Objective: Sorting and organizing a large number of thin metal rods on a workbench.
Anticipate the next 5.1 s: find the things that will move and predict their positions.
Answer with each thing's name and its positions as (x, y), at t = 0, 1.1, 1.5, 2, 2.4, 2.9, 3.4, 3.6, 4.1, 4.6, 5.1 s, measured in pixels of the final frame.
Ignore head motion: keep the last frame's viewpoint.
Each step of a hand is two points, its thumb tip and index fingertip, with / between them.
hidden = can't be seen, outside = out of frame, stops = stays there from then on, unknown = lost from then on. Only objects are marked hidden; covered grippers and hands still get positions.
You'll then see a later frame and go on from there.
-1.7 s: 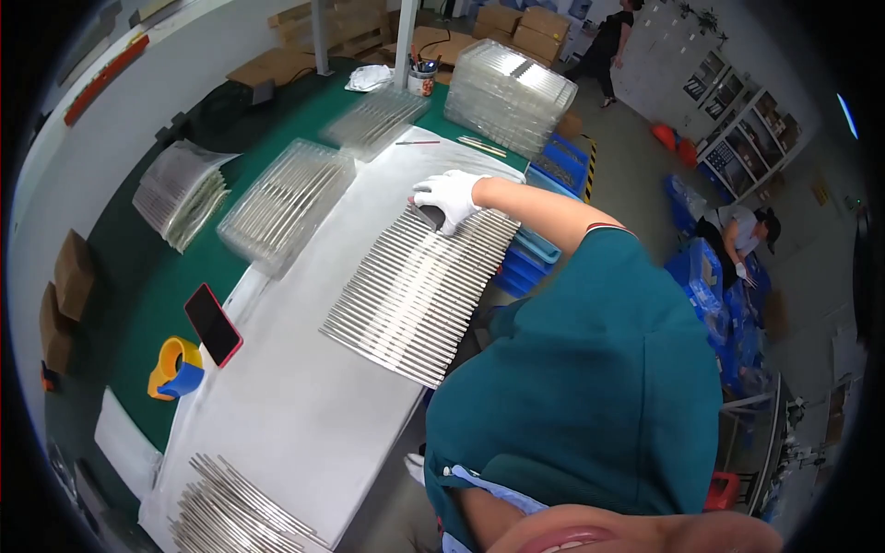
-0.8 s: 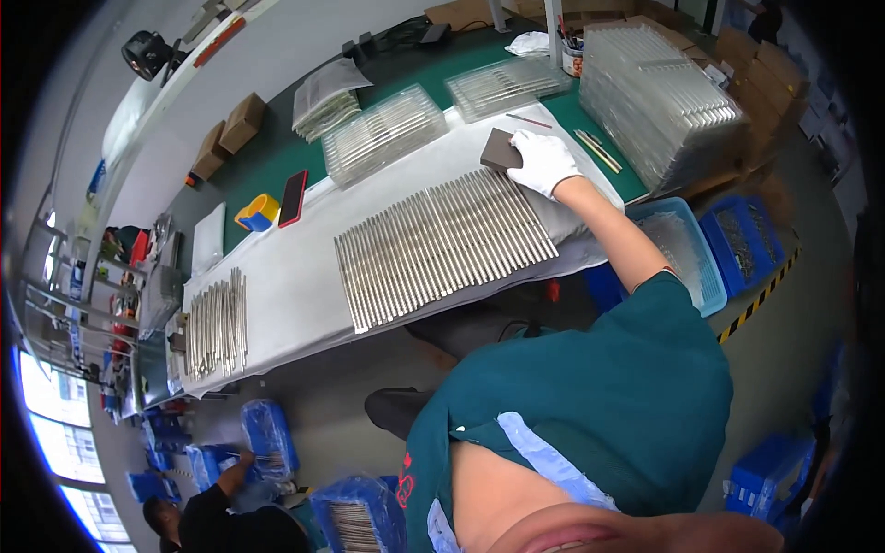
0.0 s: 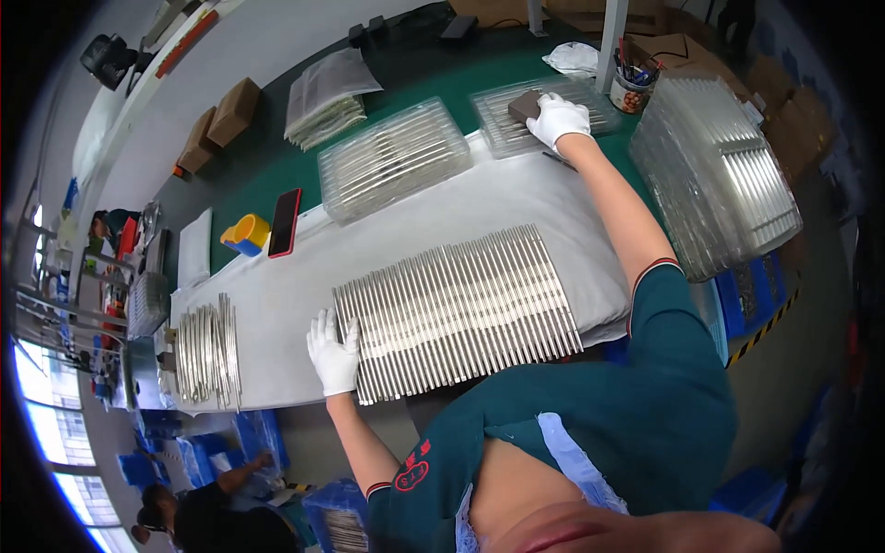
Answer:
dark gray sanding block: (527, 106) (542, 122) hidden hidden hidden (536, 139) (474, 219) (479, 255) (465, 279) (455, 321) (442, 328)
left hand: (351, 323)/(327, 310) (302, 328)/(315, 310) (325, 323)/(329, 306) (305, 329)/(321, 308) unknown
right hand: (530, 124)/(541, 100) (515, 279)/(502, 236) (502, 303)/(481, 260) (495, 381)/(477, 319) (487, 379)/(468, 323) (532, 149)/(549, 106) (512, 225)/(510, 176) (509, 263)/(515, 213) (502, 284)/(490, 244) (496, 317)/(467, 286) (493, 325)/(467, 294)

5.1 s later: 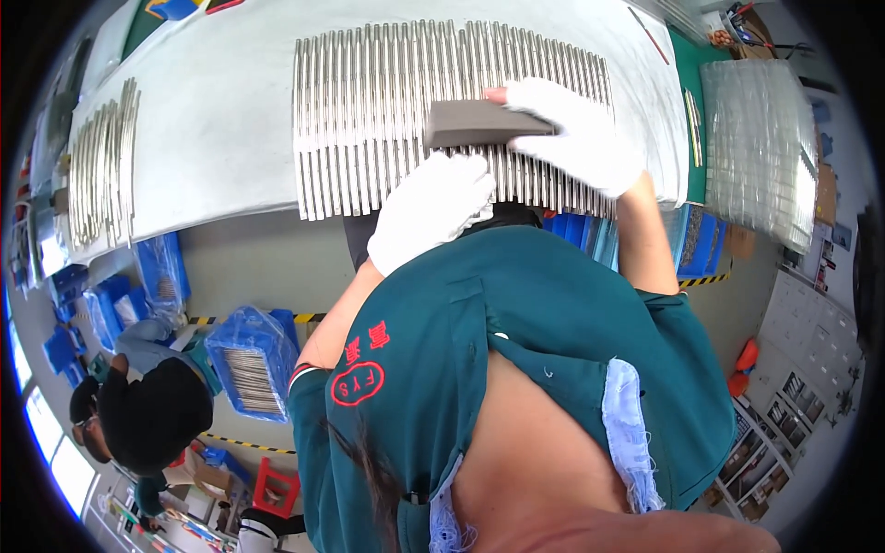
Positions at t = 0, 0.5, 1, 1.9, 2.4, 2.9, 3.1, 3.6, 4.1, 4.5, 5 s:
dark gray sanding block: (487, 123) (551, 107) (492, 103) (492, 126) (609, 71) (613, 73) (622, 71) (640, 57) (651, 52) stops
left hand: (468, 212)/(478, 186) (474, 210)/(482, 187) (473, 207)/(483, 184) (480, 207)/(475, 193) (468, 211)/(476, 179) (466, 212)/(478, 178) (468, 211)/(481, 173) (475, 213)/(472, 167) (475, 209)/(465, 164) (507, 191)/(507, 125) (477, 189)/(474, 116)
right hand: (525, 146)/(503, 94) (574, 134)/(559, 83) (522, 128)/(498, 82) (530, 148)/(506, 97) (616, 102)/(641, 58) (617, 100)/(642, 63) (627, 96)/(653, 63) (639, 71)/(669, 50) (580, 155)/(601, 89) (512, 195)/(533, 119) (539, 206)/(558, 138)

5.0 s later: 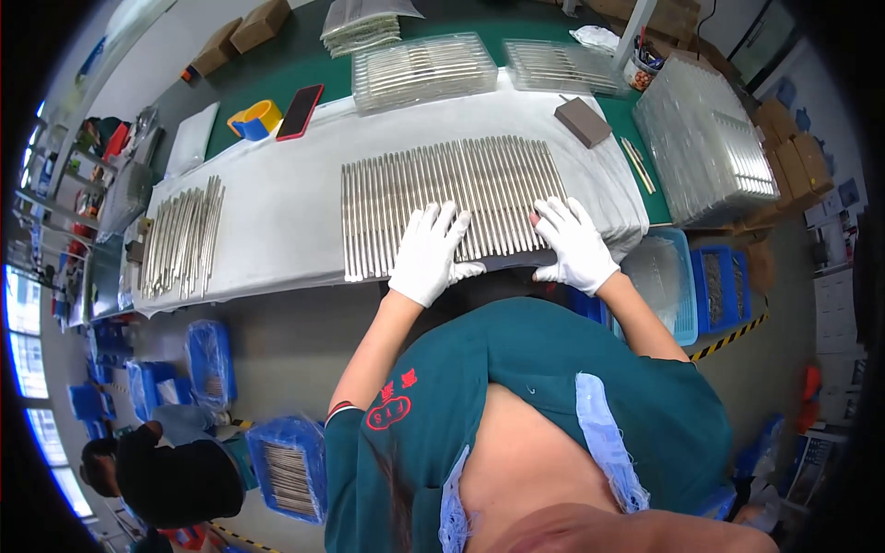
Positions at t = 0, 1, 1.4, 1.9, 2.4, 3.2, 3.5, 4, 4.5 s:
dark gray sanding block: (582, 122) (582, 122) (583, 128) (586, 115) (499, 155) (516, 134) (515, 134) (586, 104) (576, 106)
left hand: (480, 269)/(466, 212) (486, 285)/(479, 226) (414, 277)/(378, 228) (448, 288)/(428, 234) (446, 291)/(439, 241) (449, 287)/(429, 232) (456, 289)/(434, 232) (404, 273)/(359, 229) (424, 297)/(386, 236)
right hand: (535, 276)/(532, 215) (498, 275)/(493, 216) (580, 161)/(596, 130) (585, 144)/(603, 116) (507, 194)/(515, 142) (528, 154)/(528, 119) (528, 157)/(532, 123) (591, 116)/(610, 107) (583, 117)/(603, 105)

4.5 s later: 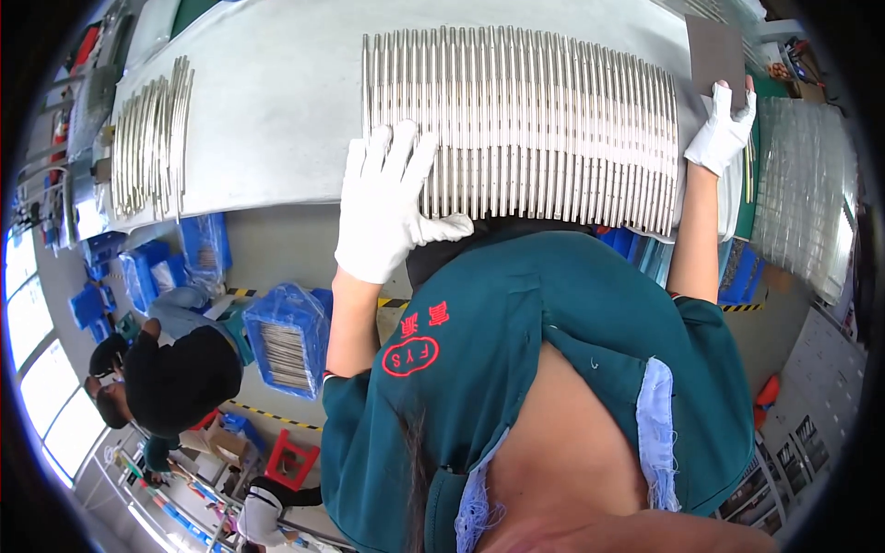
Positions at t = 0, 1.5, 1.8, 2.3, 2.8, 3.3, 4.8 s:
dark gray sanding block: (716, 59) (709, 57) (710, 58) (711, 56) (712, 55) (711, 53) (700, 51)
left hand: (462, 224)/(423, 137) (425, 160)/(384, 110) (384, 137)/(361, 102) (454, 56)/(439, 15) (436, 57)/(421, 16) (381, 57)/(368, 23) (432, 48)/(426, 7)
right hand: (720, 79)/(743, 77) (712, 74)/(739, 73) (714, 74)/(739, 72) (718, 77)/(739, 74) (717, 76)/(739, 73) (716, 73)/(737, 71) (707, 70)/(729, 64)

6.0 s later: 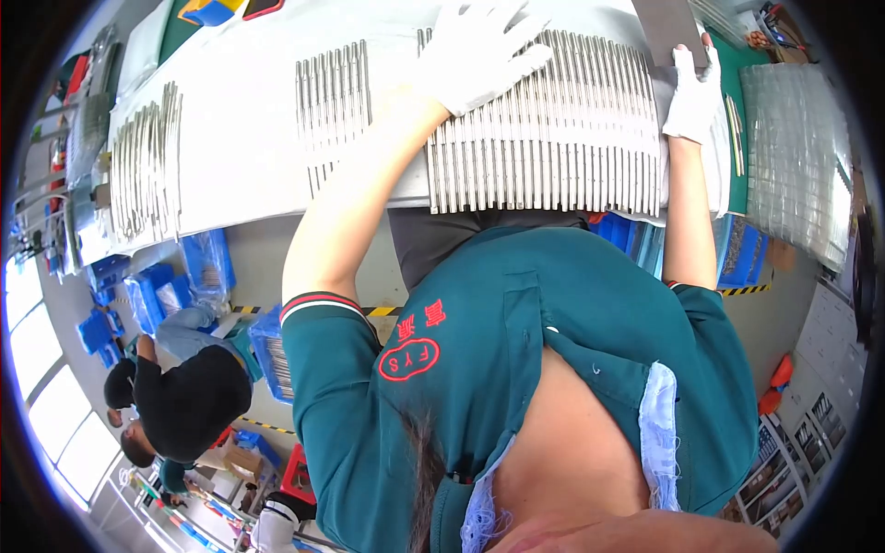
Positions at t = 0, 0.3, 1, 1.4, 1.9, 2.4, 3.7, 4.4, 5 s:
dark gray sanding block: (669, 28) (674, 30) (703, 47) (690, 55) (697, 57) (695, 58) (696, 64) (685, 65) (696, 42)
row of thin metal rods: (498, 122) (496, 119) (499, 121) (510, 122) (496, 121) (506, 121) (499, 119) (515, 116) (503, 112)
left hand: (534, 54)/(531, 11) (470, 52)/(469, 11) (491, 53)/(491, 5) (568, 63)/(569, 18) (509, 54)/(520, 14) (576, 68)/(586, 26) (578, 78)/(587, 42) (580, 81)/(589, 41) (607, 106)/(619, 68)
right hand: (680, 46)/(703, 36) (684, 50)/(705, 39) (710, 59)/(724, 54) (699, 53)/(717, 49) (708, 57)/(721, 50) (708, 55)/(718, 51) (712, 60)/(720, 51) (709, 59)/(716, 51) (714, 65)/(719, 57)

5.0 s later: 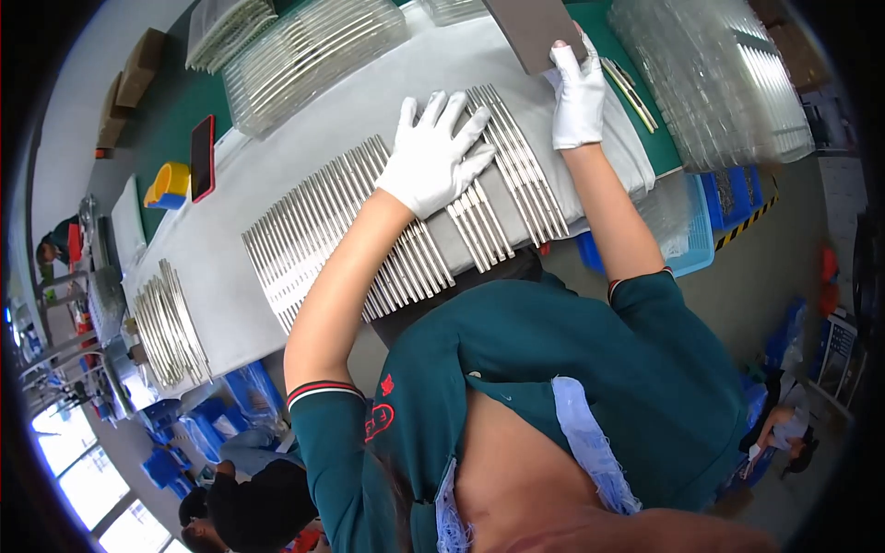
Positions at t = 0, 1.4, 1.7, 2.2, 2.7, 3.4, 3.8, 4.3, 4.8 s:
dark gray sanding block: (535, 29) (541, 51) (544, 40) (501, 44) (432, 119) (443, 158) (424, 170) (543, 84) (531, 85)
row of thin metal rods: (404, 207) (402, 216) (381, 223) (375, 225) (379, 226) (377, 230) (374, 231) (378, 227) (381, 226)
left hand: (488, 150)/(483, 107) (535, 154)/(529, 110) (491, 212)/(473, 162) (443, 293)/(408, 244) (459, 268)/(450, 223) (474, 282)/(460, 246) (476, 275)/(457, 248) (479, 281)/(451, 232) (476, 277)/(443, 229)
right hand: (559, 40)/(568, 24) (556, 39)/(567, 23) (554, 40)/(566, 22) (512, 55)/(529, 23) (456, 140)/(450, 94) (461, 168)/(433, 138) (455, 171)/(424, 142) (561, 95)/(559, 55) (539, 104)/(536, 55)

